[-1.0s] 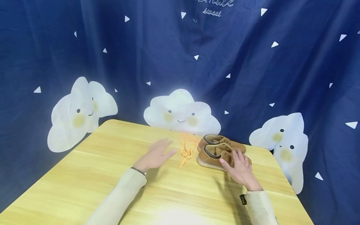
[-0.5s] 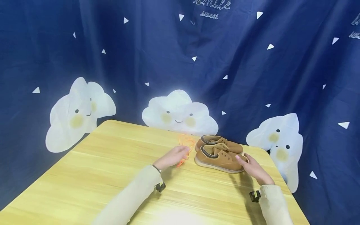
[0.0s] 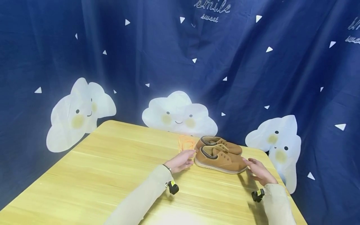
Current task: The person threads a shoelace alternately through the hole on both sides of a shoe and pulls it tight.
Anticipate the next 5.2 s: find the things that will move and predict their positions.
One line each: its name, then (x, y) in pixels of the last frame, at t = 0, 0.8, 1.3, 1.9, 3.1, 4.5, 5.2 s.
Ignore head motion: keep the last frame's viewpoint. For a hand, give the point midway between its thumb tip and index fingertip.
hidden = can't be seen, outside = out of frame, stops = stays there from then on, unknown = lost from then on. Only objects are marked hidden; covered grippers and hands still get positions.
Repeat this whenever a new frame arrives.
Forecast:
brown leather shoe: (221, 161) (221, 161) (219, 166) (209, 174) (180, 184) (175, 182) (176, 183)
left hand: (194, 153) (193, 153) (194, 164) (185, 173) (150, 184) stops
right hand: (246, 159) (248, 162) (247, 169) (234, 180) (206, 192) (202, 191) (199, 163)

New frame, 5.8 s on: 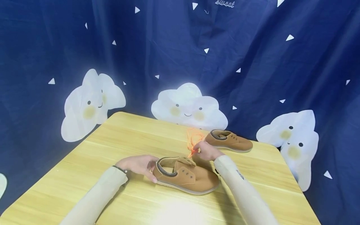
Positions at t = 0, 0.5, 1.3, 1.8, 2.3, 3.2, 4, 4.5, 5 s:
orange shoelace: (193, 145) (195, 146) (198, 144) (203, 147) (212, 150) (200, 170) (199, 170) (199, 181) (200, 183)
left hand: (160, 177) (159, 177) (159, 177) (159, 177) (159, 177) (194, 170) (179, 167) (184, 174) (184, 175)
right hand: (194, 155) (202, 156) (207, 118) (216, 107) (229, 106) (194, 170) (205, 180) (193, 181) (195, 188)

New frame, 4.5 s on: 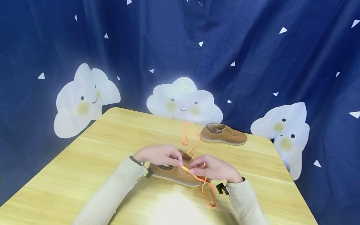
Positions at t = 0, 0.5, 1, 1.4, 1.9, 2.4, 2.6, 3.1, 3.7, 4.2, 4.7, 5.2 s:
left hand: (180, 168) (180, 168) (184, 166) (186, 156) (189, 160) (192, 161) (191, 162) (190, 164) (191, 164) (192, 162) (190, 161) (191, 159)
right hand: (189, 174) (191, 181) (186, 178) (190, 182) (188, 180) (188, 179) (189, 179) (189, 174) (189, 179) (190, 177) (189, 176) (189, 172)

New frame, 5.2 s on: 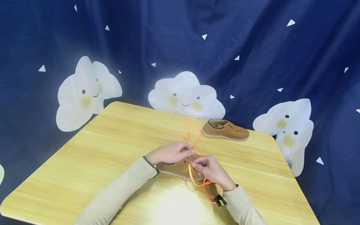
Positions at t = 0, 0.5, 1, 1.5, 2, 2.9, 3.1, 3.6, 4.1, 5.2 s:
brown leather shoe: (181, 167) (182, 167) (182, 164) (182, 165) (182, 164) (182, 165) (182, 164) (182, 163) (183, 162) (184, 160)
left hand: (193, 154) (195, 152) (190, 151) (189, 150) (189, 149) (189, 147) (190, 147) (190, 147) (191, 142) (184, 157)
right hand: (191, 168) (190, 160) (192, 156) (194, 157) (194, 158) (190, 158) (189, 157) (190, 158) (191, 159) (193, 141)

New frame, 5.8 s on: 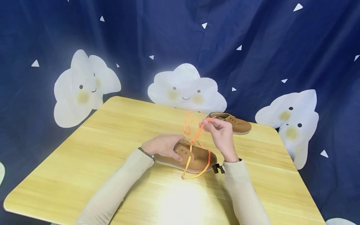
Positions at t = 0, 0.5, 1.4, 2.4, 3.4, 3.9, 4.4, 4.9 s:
orange shoelace: (193, 150) (196, 143) (197, 144) (196, 145) (193, 145) (192, 140) (193, 138) (192, 143)
right hand: (202, 122) (215, 117) (214, 130) (201, 146) (191, 159) (193, 158) (193, 158) (188, 158)

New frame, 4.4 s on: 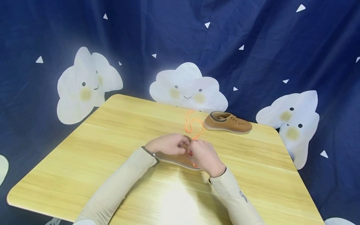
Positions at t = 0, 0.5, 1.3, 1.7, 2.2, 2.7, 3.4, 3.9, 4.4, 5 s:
orange shoelace: (195, 137) (194, 141) (197, 147) (196, 146) stops
left hand: (186, 151) (186, 152) (188, 148) (190, 136) (192, 125) (186, 116) (169, 131) (178, 130) (188, 152) (188, 153)
right hand: (195, 156) (190, 156) (206, 161) (206, 160) (205, 159) (204, 157) (204, 157) (207, 145) (196, 150) (193, 149)

